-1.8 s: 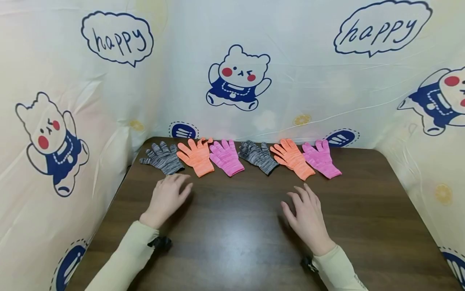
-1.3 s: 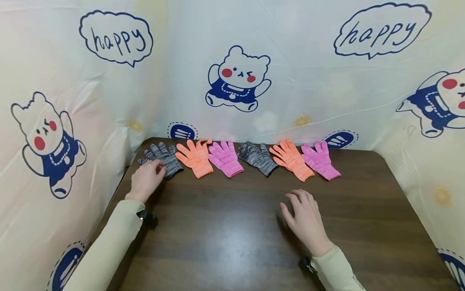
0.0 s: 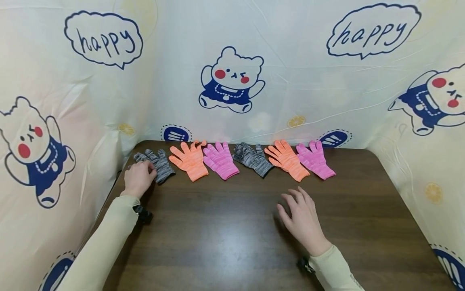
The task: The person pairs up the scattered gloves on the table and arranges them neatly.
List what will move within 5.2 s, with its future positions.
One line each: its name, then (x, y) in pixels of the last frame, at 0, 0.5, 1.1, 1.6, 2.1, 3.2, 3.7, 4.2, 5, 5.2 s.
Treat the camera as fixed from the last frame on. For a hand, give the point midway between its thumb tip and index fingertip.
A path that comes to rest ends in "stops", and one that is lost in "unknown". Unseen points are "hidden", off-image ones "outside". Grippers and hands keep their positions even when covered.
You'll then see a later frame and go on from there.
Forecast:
gray knit glove: (158, 165) (157, 166) (158, 167) (162, 164) (176, 163) (232, 209) (233, 219) stops
left hand: (145, 171) (147, 170) (147, 170) (148, 163) (162, 163) (221, 208) (222, 225) (226, 231) (227, 237) (227, 237)

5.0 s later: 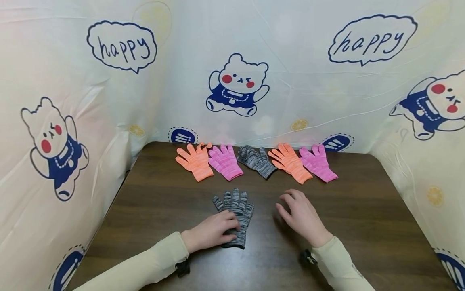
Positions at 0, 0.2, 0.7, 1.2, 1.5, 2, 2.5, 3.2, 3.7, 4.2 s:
right hand: (272, 204) (271, 202) (266, 192) (260, 169) (257, 160) (253, 162) (254, 164) (256, 164) (259, 166) (262, 171)

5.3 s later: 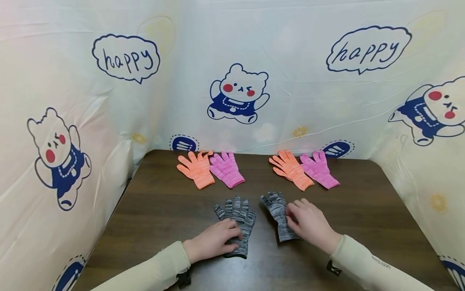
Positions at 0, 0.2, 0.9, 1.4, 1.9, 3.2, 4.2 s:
gray knit glove: (280, 216) (281, 220) (280, 225) (279, 225) (280, 225) (282, 227) (283, 226)
left hand: (233, 245) (233, 245) (235, 245) (234, 248) (235, 249) (257, 252) (275, 255)
right hand: (282, 219) (283, 224) (281, 231) (274, 228) (274, 229) (280, 202) (276, 203)

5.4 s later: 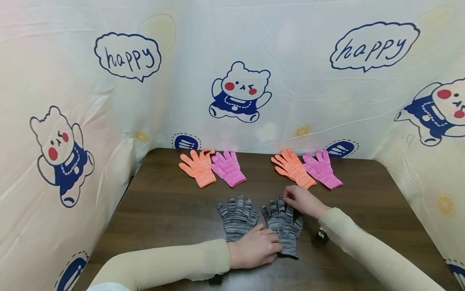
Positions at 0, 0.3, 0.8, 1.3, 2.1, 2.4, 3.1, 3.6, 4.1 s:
gray knit glove: (283, 226) (281, 223) (274, 217) (262, 216) (245, 220) stops
left hand: (271, 256) (270, 252) (262, 245) (249, 244) (231, 248) (228, 249) (227, 254) (229, 249) (228, 250)
right hand: (278, 200) (276, 195) (272, 189) (259, 187) (241, 191) (239, 192) (239, 196) (252, 207) (252, 210)

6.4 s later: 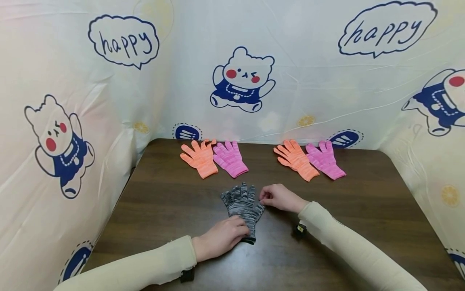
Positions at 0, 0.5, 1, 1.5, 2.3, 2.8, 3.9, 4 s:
right hand: (254, 203) (254, 203) (255, 203) (254, 203) (255, 202) (252, 195) (249, 188) (249, 188)

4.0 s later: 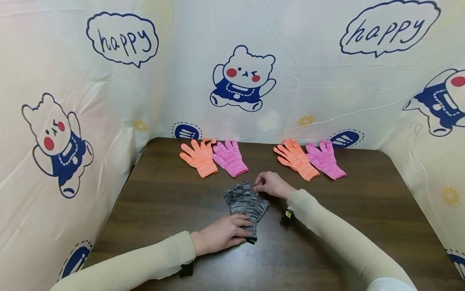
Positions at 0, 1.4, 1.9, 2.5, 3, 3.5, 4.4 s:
right hand: (248, 188) (251, 186) (259, 204) (261, 201) (259, 202) (256, 205) (242, 230)

